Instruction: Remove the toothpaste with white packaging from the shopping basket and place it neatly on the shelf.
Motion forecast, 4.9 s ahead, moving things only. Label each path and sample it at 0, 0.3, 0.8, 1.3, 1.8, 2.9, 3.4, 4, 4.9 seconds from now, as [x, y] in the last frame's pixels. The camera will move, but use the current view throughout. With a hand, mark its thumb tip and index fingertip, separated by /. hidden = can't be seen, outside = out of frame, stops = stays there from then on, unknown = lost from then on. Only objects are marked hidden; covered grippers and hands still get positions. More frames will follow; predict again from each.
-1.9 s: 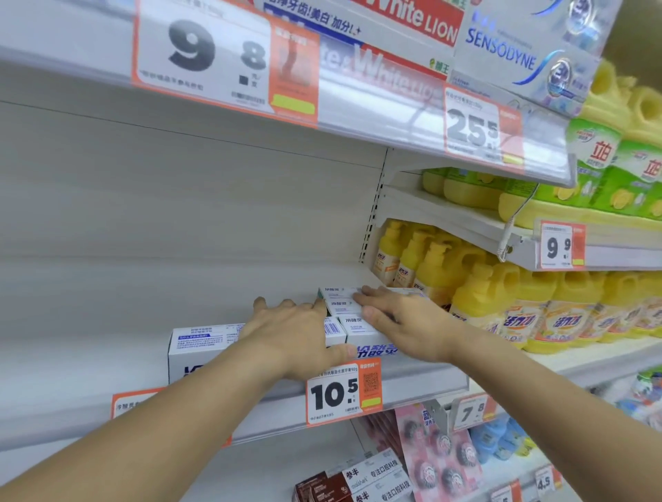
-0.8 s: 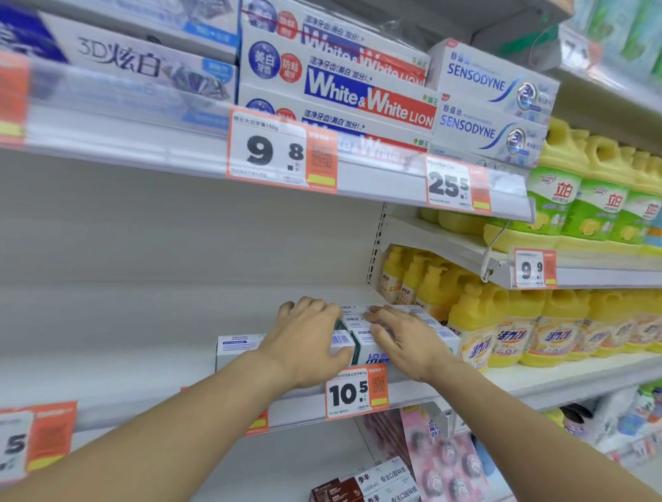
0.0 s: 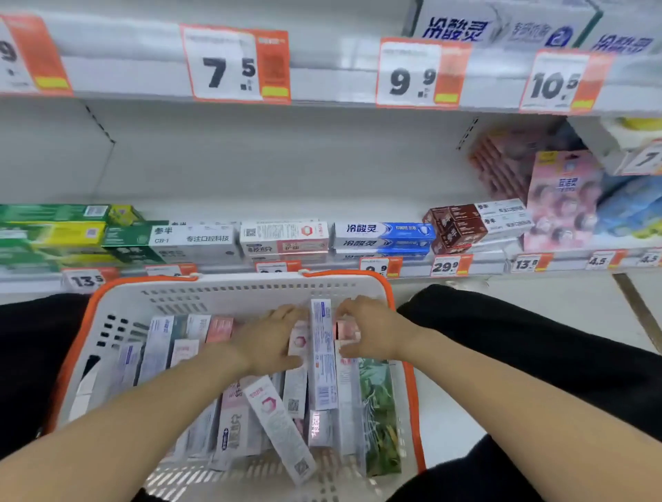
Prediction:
white toothpaste box with blue badge: [323, 352] [320, 354] [295, 360] [301, 357] [248, 385] [288, 312] [354, 312] [455, 190] [491, 19]
white toothpaste box with green badge: [157, 349] [157, 349] [157, 349] [157, 349] [134, 423] [231, 360] [320, 339] [468, 224] outside
pink and white toothpaste box: [279, 427] [279, 427] [274, 428] [264, 422] [264, 422] [264, 422] [264, 422] hidden hidden
left hand: [303, 360]/[307, 304] [314, 369]/[307, 337] [272, 408]/[277, 376] [229, 326]/[225, 311] [174, 383]/[172, 348] [220, 296]/[225, 299] [308, 267]/[302, 282] [401, 136]/[395, 171] outside
right hand: [340, 351]/[333, 316] [299, 339]/[328, 301] [299, 346]/[303, 311] [289, 328]/[283, 303] [240, 360]/[228, 326] [261, 277]/[253, 279] [339, 275]/[336, 263] [467, 185]/[456, 160] outside

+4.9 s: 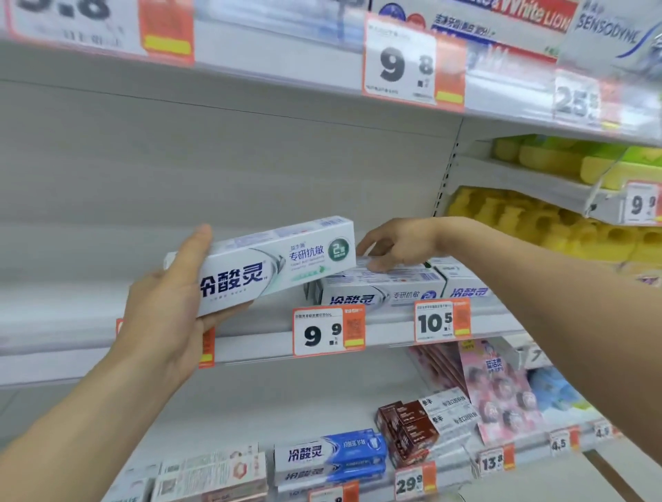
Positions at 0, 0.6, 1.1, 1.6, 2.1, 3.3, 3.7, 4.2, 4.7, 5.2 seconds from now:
white toothpaste box with blue badge: [378, 275] [373, 261] stops
white toothpaste box with green badge: [264, 265] [353, 217] [441, 214] [439, 240] [433, 244] [436, 244] stops
left hand: [210, 225]/[220, 253] [327, 171]/[312, 202] [372, 266]/[349, 246] [371, 262]/[351, 243] [370, 261]/[351, 243] [369, 263]/[350, 248] [359, 272]/[352, 239] outside outside outside
right hand: [369, 267]/[355, 256] [384, 228]/[380, 190] [464, 229]/[469, 199] [466, 249]/[458, 232] [425, 244]/[421, 237] [437, 240]/[432, 245] [408, 303]/[408, 299] outside outside outside

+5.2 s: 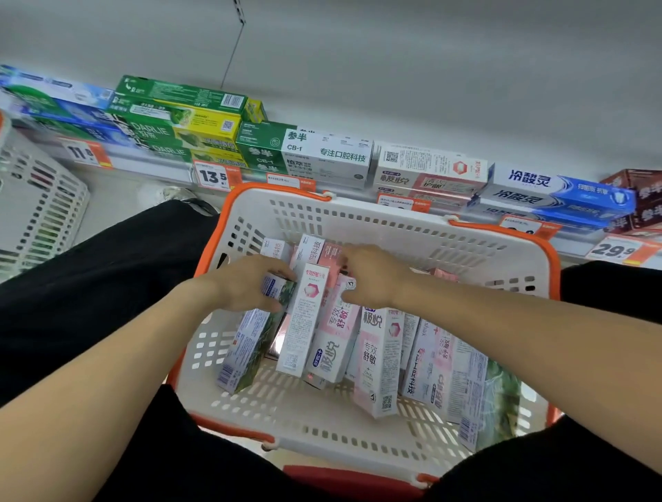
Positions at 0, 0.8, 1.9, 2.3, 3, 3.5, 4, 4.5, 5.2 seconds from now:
white toothpaste box with blue badge: [253, 333] [288, 336] [374, 292] [399, 306] [462, 260] [480, 266] [595, 338] [593, 282] outside
white toothpaste box with blue badge: [491, 402] [491, 402] [491, 391] [508, 397] [543, 199] [552, 188] outside outside outside
pink and white toothpaste box: [303, 320] [332, 330] [402, 347] stops
left hand: [284, 308]/[297, 279] [310, 307]/[304, 290] [359, 237]/[350, 258] [385, 247]/[377, 275] [411, 143]/[437, 189] [441, 153]/[451, 170] [630, 177]/[550, 186] [589, 142]/[544, 174] outside/[610, 66]
right hand: [346, 292]/[341, 264] [353, 301]/[341, 268] [487, 359]/[454, 303] [510, 378]/[499, 333] [571, 256]/[613, 219] [622, 234]/[596, 191] [647, 215]/[623, 177] outside outside

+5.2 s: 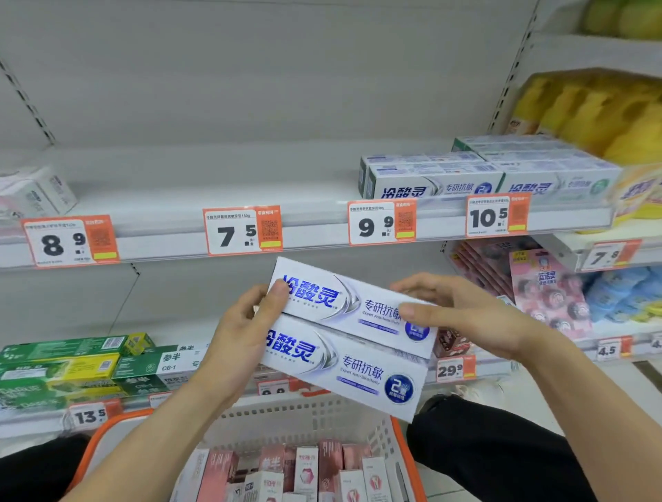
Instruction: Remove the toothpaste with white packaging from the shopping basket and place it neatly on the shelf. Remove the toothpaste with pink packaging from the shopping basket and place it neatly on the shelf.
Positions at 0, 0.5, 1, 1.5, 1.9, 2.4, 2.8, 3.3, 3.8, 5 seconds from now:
white toothpaste box with blue badge: [341, 366] [343, 242] [291, 165] [359, 108] [404, 127] [407, 137] stops
white toothpaste box with blue badge: [354, 307] [377, 119] [429, 147] [414, 149] stops
pink and white toothpaste box: [269, 487] [269, 487] [269, 487] [269, 487] [269, 487] [269, 487] [269, 487] [269, 487] [269, 487] outside
left hand: [291, 281]/[296, 300] [271, 156]/[293, 196] [203, 119]/[244, 164] [294, 49]/[299, 82] [399, 149]/[355, 146] [400, 152]/[377, 149] [408, 153]/[384, 150] [345, 187]/[341, 172] [207, 499]/[209, 444] outside/[285, 497]
right hand: [394, 311]/[388, 297] [415, 132]/[406, 105] [445, 143]/[414, 142] [400, 111]/[387, 90] [427, 129]/[425, 109] [414, 149]/[402, 133] [413, 166]/[410, 140] [391, 206]/[389, 206] [237, 478]/[244, 436] [324, 497]/[294, 464]

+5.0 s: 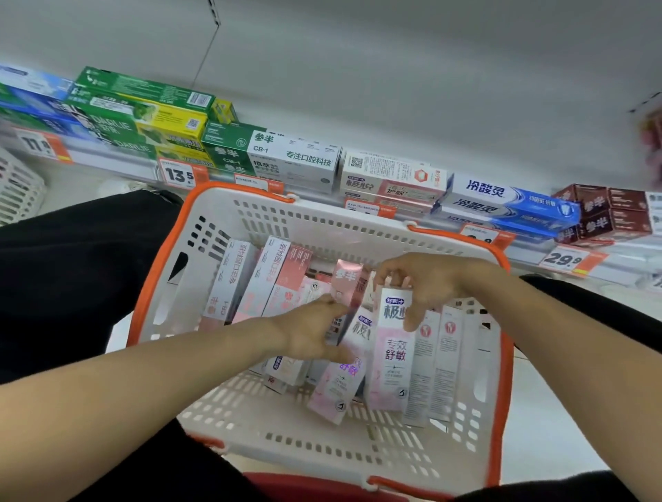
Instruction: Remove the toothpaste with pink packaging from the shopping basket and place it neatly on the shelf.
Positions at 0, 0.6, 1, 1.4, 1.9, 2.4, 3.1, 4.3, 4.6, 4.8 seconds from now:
pink and white toothpaste box: [344, 364] [349, 360] [407, 271] [377, 269] [363, 284] [355, 270] [258, 213] outside outside hidden
pink and white toothpaste box: [391, 350] [424, 333] [458, 291] [447, 272] [405, 301] [415, 293] [326, 289] outside hidden hidden
left hand: [355, 357]/[356, 309] [362, 377]/[358, 327] [406, 266]/[408, 252] [365, 256]/[378, 253] [381, 300]/[381, 257] [377, 286]/[379, 254] [289, 261]/[325, 197] outside outside outside
right hand: [407, 328]/[378, 290] [440, 313]/[427, 281] [465, 259]/[448, 223] [439, 226]/[447, 211] [399, 225]/[388, 251] [412, 212]/[423, 251] [359, 213]/[363, 220] outside outside unknown

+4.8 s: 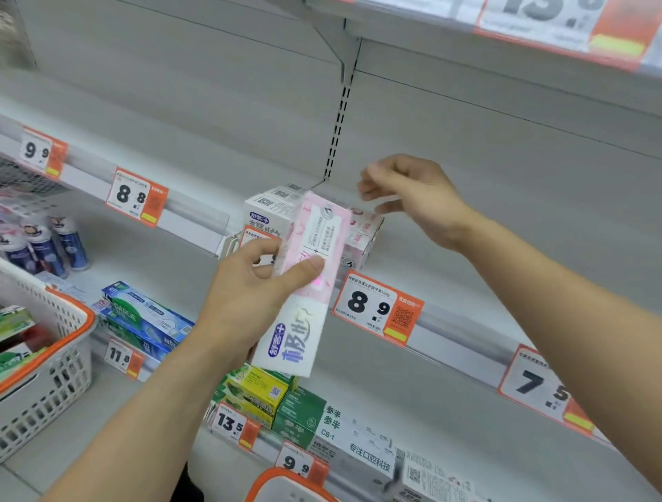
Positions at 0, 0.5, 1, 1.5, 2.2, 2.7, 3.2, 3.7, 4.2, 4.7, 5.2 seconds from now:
pink and white toothpaste box: [304, 284] [391, 214] [340, 197] [345, 194] [346, 201] stops
left hand: [323, 266]/[304, 250] [301, 210]/[278, 191] [360, 268]/[353, 232] [359, 271]/[353, 236] [361, 263]/[358, 227] outside outside outside outside outside outside
right hand: [366, 171]/[364, 175] [451, 156]/[430, 155] [381, 188]/[385, 182] [375, 214]/[370, 205] [399, 205]/[397, 194] outside outside outside outside outside outside

